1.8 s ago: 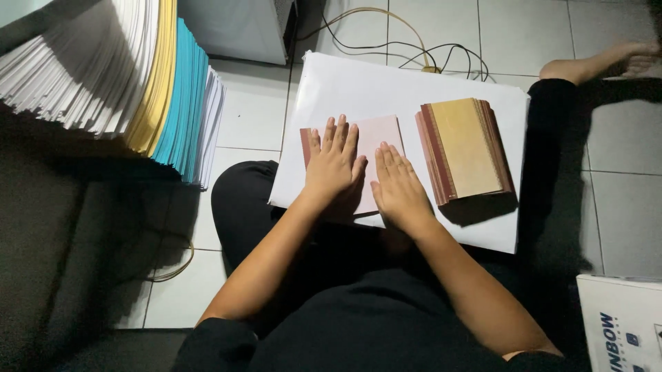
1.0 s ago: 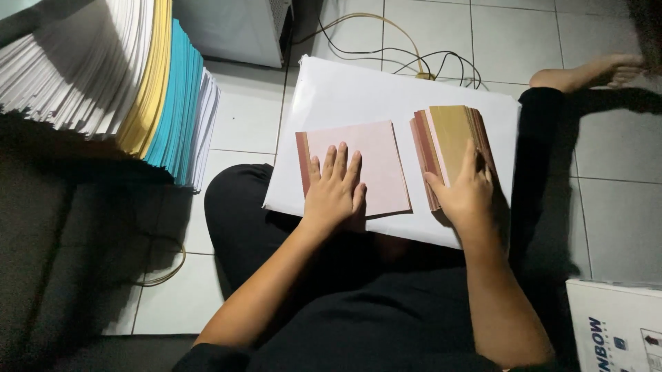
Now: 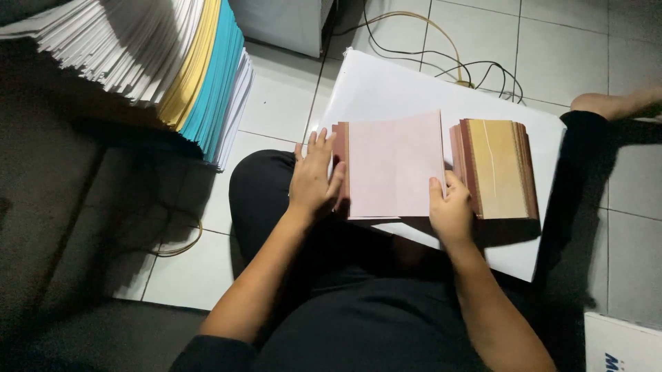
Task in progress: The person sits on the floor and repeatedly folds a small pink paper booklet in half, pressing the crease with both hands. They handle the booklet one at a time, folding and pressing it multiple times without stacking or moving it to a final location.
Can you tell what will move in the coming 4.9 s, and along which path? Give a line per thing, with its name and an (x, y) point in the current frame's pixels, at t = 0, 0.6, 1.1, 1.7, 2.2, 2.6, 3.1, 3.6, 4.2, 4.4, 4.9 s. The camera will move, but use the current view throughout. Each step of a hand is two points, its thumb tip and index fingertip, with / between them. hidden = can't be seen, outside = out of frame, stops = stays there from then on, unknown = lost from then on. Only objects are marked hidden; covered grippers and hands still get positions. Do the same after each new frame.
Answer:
pink and gold folded card: (392, 166) (385, 169) (384, 170) (383, 174) (387, 172) (391, 174) (392, 177) (402, 178) stops
pink and gold folded card: (495, 168) (495, 168) (495, 168) (495, 168) (495, 168) (495, 168) (495, 168) (495, 168) (490, 168) (487, 165) (448, 139)
left hand: (344, 165)/(335, 135) (360, 179)/(347, 145) (358, 181)/(345, 144) (358, 183)/(345, 146) (391, 189)/(388, 158) (394, 182)/(391, 147) (399, 154)/(394, 122) (394, 196)/(397, 161) (393, 196)/(397, 162) (393, 196)/(396, 163) (336, 164)/(343, 145)
right hand: (436, 178)/(433, 184) (432, 182)/(429, 184) (428, 182)/(434, 170) (372, 158)/(381, 128) (403, 180)/(404, 150) (403, 181)/(405, 151) (403, 181)/(404, 152) (404, 190)/(404, 159) (457, 187)/(501, 164) (485, 184)/(508, 165) (486, 167)/(497, 145)

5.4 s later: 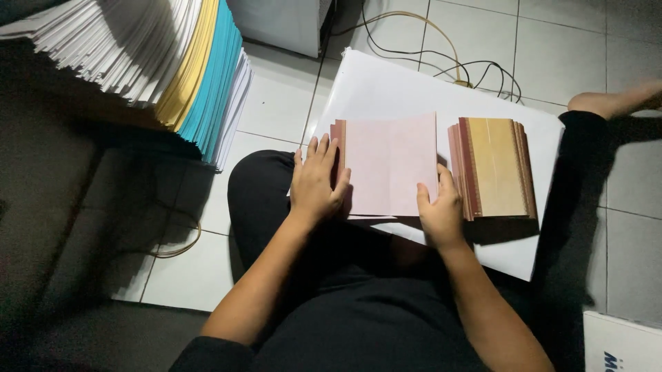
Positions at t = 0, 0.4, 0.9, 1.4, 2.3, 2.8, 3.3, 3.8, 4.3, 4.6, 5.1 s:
left hand: (350, 171)/(335, 141) (353, 176)/(339, 142) (353, 176)/(339, 145) (352, 177)/(339, 144) (387, 152)/(390, 125) (379, 174)/(375, 142) (388, 178)/(384, 143) (392, 160)/(383, 129) (393, 142)/(384, 114) (390, 187)/(386, 154) (399, 146)/(390, 115)
right hand: (421, 185)/(433, 165) (420, 185)/(432, 163) (417, 186)/(431, 164) (377, 183)/(379, 157) (397, 184)/(399, 154) (381, 160)/(377, 134) (392, 190)/(402, 160) (393, 191)/(401, 160) stops

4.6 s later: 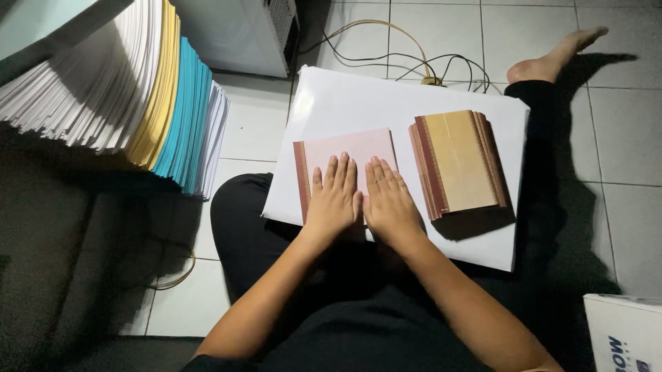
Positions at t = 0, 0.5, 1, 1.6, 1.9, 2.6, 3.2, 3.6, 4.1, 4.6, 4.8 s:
pink and gold folded card: (457, 161) (457, 161) (457, 161) (443, 162) (424, 149) (347, 181) stops
left hand: (360, 194)/(352, 162) (364, 153)/(352, 125) (362, 155)/(353, 129) (358, 151)/(350, 126) (302, 171)/(300, 143) (320, 186)/(298, 155) (327, 191)/(303, 158) (329, 191)/(303, 156) (341, 175)/(345, 145) (341, 167)/(346, 136) (336, 161)/(335, 133)
right hand: (366, 198)/(368, 167) (367, 201)/(368, 170) (418, 198)/(459, 161) (458, 173)/(463, 164) (477, 168)/(471, 191) (380, 188)/(390, 164) (384, 187)/(393, 162) (357, 210)/(348, 190) (364, 204)/(355, 177) (353, 170)/(351, 142) (359, 203)/(355, 172)

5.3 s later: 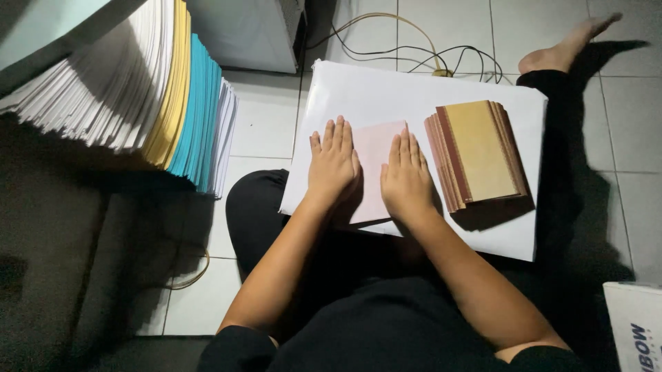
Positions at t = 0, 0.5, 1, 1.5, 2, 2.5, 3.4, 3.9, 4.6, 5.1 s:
pink and gold folded card: (477, 151) (477, 151) (477, 151) (477, 151) (469, 150) (459, 156) (368, 172) stops
left hand: (353, 153)/(348, 124) (381, 197)/(374, 166) (373, 163)/(361, 134) (363, 177)/(355, 147) (371, 178)/(363, 145) (363, 177)/(355, 149) (341, 180)/(316, 145) (343, 182)/(320, 149) (344, 184)/(321, 149) (349, 180)/(352, 154)
right hand: (385, 166)/(396, 138) (388, 182)/(401, 152) (389, 181)/(401, 151) (373, 149)/(365, 124) (466, 168)/(486, 143) (499, 160)/(492, 160) (410, 180)/(413, 164) (410, 180)/(413, 164) (370, 196)/(364, 172) (369, 172)/(360, 144)

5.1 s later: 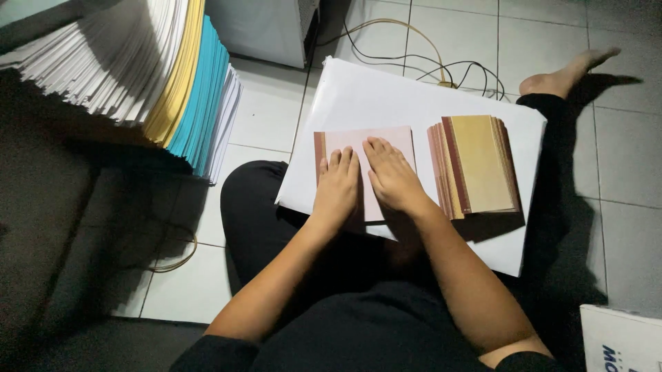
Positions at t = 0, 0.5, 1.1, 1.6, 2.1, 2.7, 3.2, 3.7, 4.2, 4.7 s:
pink and gold folded card: (479, 163) (479, 163) (479, 163) (479, 163) (479, 163) (470, 159) (465, 160) (377, 160) (368, 172) (367, 173)
left hand: (350, 178)/(356, 153) (363, 170)/(371, 141) (355, 173)/(356, 141) (367, 169)/(357, 140) (380, 175)/(366, 147) (375, 175)/(367, 146) (374, 177)/(368, 150) (310, 163)/(307, 139) (347, 184)/(330, 148) (350, 188)/(327, 150)
right hand: (370, 172)/(364, 144) (392, 185)/(400, 157) (375, 190)/(378, 163) (384, 182)/(397, 153) (385, 188)/(397, 159) (443, 188)/(488, 158) (528, 168)/(517, 175) (414, 187)/(426, 167) (406, 190)/(417, 168) (404, 194)/(424, 157)

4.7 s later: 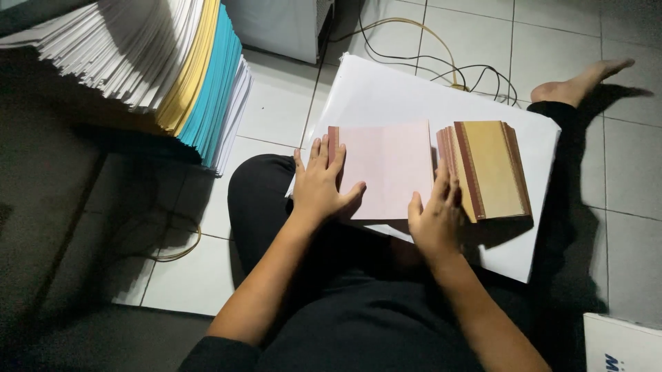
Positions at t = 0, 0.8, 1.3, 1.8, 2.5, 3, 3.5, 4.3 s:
pink and gold folded card: (490, 169) (490, 169) (490, 169) (490, 169) (490, 169) (486, 169) (481, 144) (382, 171)
left hand: (363, 185)/(343, 146) (367, 182)/(346, 148) (387, 163)/(383, 134) (381, 179)/(379, 149) (384, 157)/(380, 131) (387, 157)/(381, 131) (347, 152)/(347, 132) (331, 166)/(328, 134)
right hand: (419, 195)/(443, 159) (394, 176)/(403, 148) (397, 175)/(403, 148) (391, 156)/(390, 130) (461, 177)/(466, 159) (467, 188)/(503, 169) (542, 184)/(528, 191) (424, 183)/(430, 164)

